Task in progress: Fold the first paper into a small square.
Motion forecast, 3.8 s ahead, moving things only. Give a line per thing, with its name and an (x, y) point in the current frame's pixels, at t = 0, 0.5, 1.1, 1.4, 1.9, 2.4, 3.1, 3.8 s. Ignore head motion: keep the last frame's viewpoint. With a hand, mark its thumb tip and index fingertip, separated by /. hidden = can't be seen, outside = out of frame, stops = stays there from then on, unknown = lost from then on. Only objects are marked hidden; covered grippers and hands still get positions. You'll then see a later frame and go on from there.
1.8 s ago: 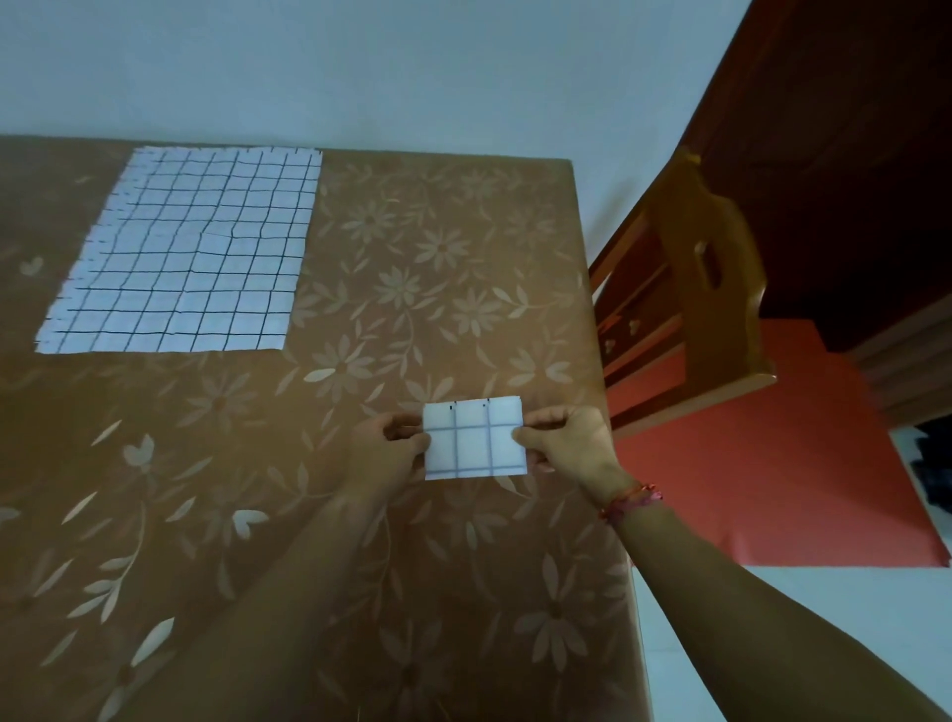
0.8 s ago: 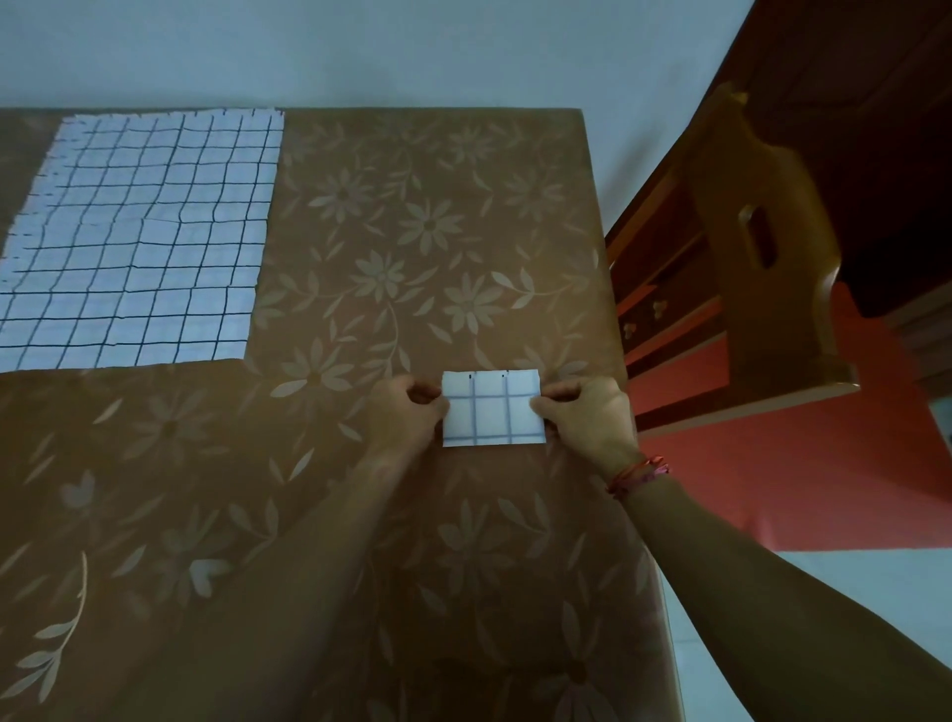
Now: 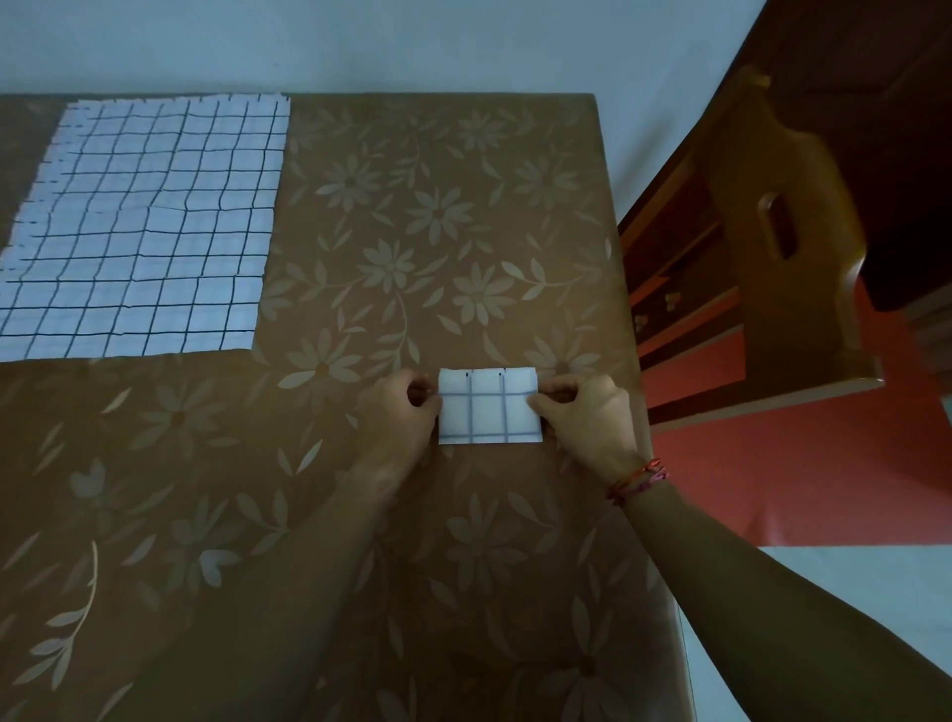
left hand: (430, 390)/(429, 382) (447, 426)/(447, 389) (448, 424)/(444, 382) (451, 415)/(447, 372) (409, 407)/(430, 401) (412, 413)/(436, 402) stops
right hand: (537, 394)/(540, 388) (473, 414)/(479, 373) (514, 425)/(524, 377) (514, 424)/(520, 374) (557, 395)/(540, 410) (551, 398)/(530, 406) stops

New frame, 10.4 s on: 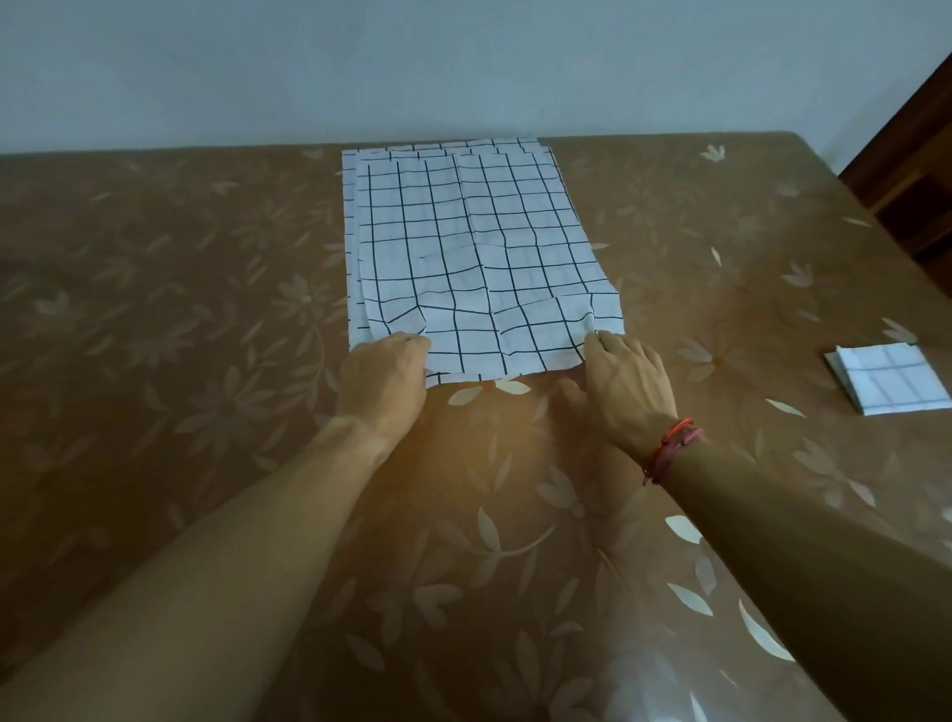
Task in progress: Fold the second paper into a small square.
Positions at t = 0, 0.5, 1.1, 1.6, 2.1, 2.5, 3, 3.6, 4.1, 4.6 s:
white paper with black grid: (478, 259) (442, 300) (408, 443) (383, 651) (388, 610) (403, 547) (412, 523) (405, 560) (401, 569) (401, 569)
left hand: (400, 362)/(412, 366) (346, 399)/(357, 400) (132, 669)/(148, 671) outside (50, 693)/(37, 717) (149, 500)/(144, 485) (213, 606)/(184, 538) (200, 661)/(180, 601) outside/(356, 695) outside/(374, 687)
right hand: (565, 379)/(588, 357) (604, 412)/(596, 404) (602, 592)/(605, 581) outside outside/(618, 688) (587, 577)/(597, 573) (557, 495)/(575, 491) (576, 625)/(589, 564) (471, 700)/(486, 607) outside/(414, 699)

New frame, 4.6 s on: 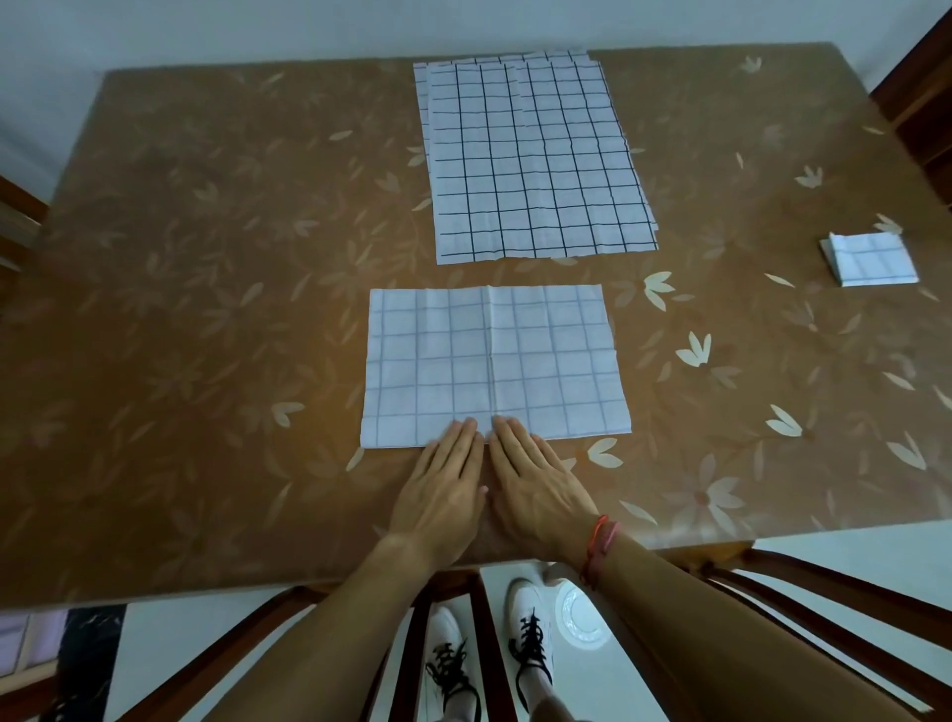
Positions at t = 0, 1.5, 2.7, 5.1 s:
left hand: (482, 480)/(474, 438) (446, 467)/(424, 418) (507, 453)/(497, 405) unknown
right hand: (487, 486)/(499, 448) (585, 446)/(604, 424) (620, 386)/(619, 404) unknown

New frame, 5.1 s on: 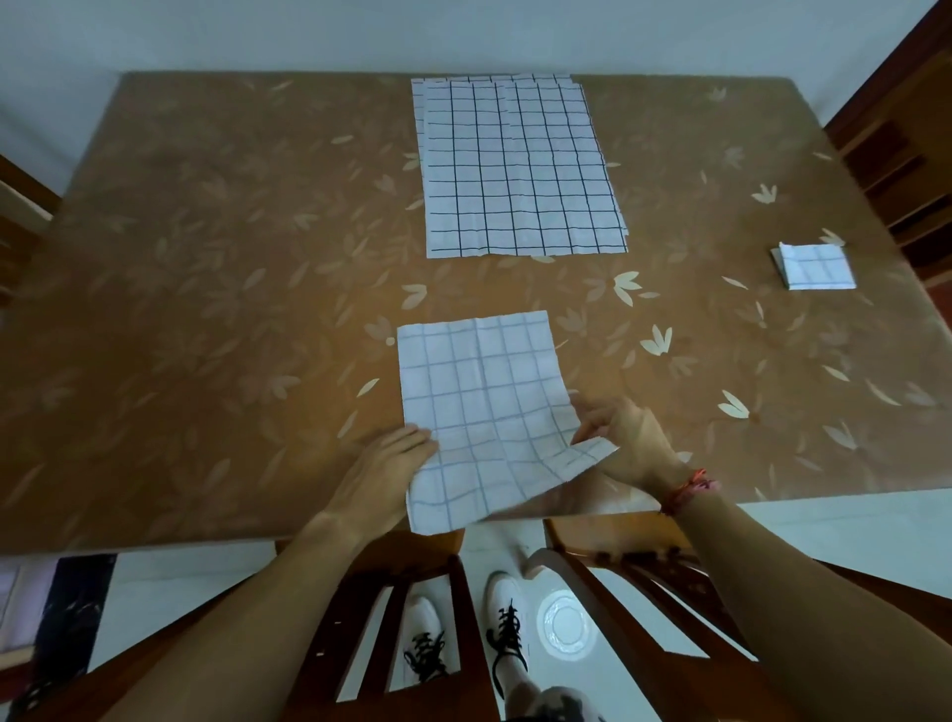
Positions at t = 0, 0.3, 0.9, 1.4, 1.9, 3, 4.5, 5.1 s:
white paper with black grid: hidden (481, 406) (479, 383) stops

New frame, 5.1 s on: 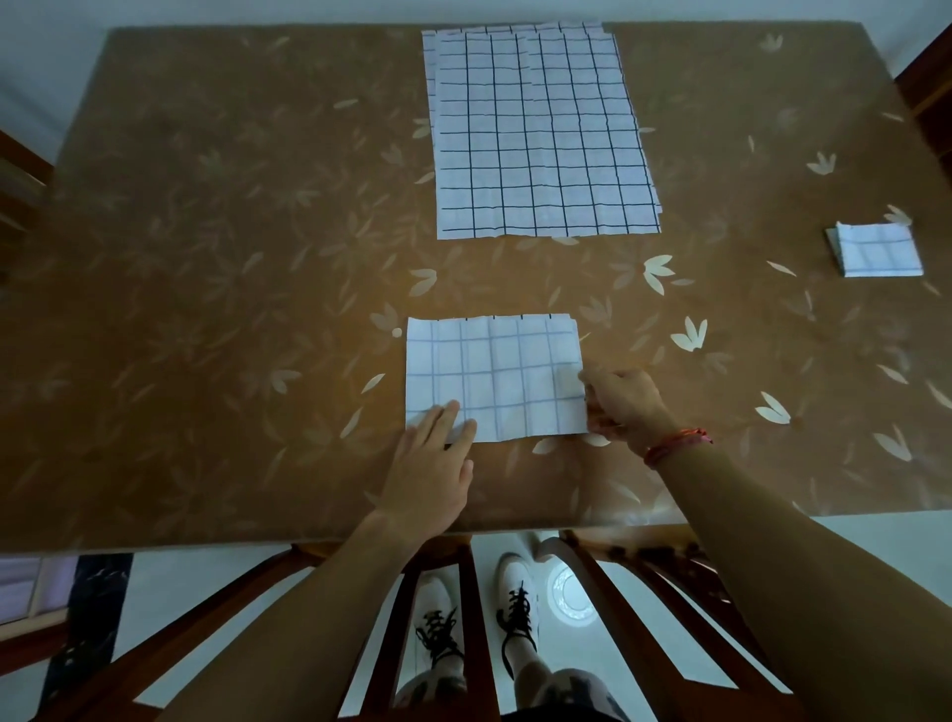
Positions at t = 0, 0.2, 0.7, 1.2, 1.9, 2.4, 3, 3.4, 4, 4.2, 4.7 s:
white paper with black grid: (495, 377) (495, 378) (502, 383) (495, 399) (485, 440) (477, 441) (473, 414) stops
left hand: (472, 450)/(475, 410) (471, 450)/(473, 409) (472, 454)/(467, 411) (500, 464)/(488, 428) (441, 495)/(457, 448) (414, 500)/(426, 474) (408, 445)/(398, 466) (415, 436)/(406, 427) (412, 435)/(412, 401) (415, 429)/(409, 390) (413, 426)/(405, 388)
right hand: (583, 377)/(587, 395) (570, 363)/(585, 387) (567, 389)/(576, 393) (543, 441)/(542, 438) (568, 476)/(546, 430) (559, 476)/(534, 470) (529, 424)/(532, 415) (524, 407)/(530, 404) (525, 390)/(541, 379) (480, 399)/(490, 364) (425, 426)/(431, 385)

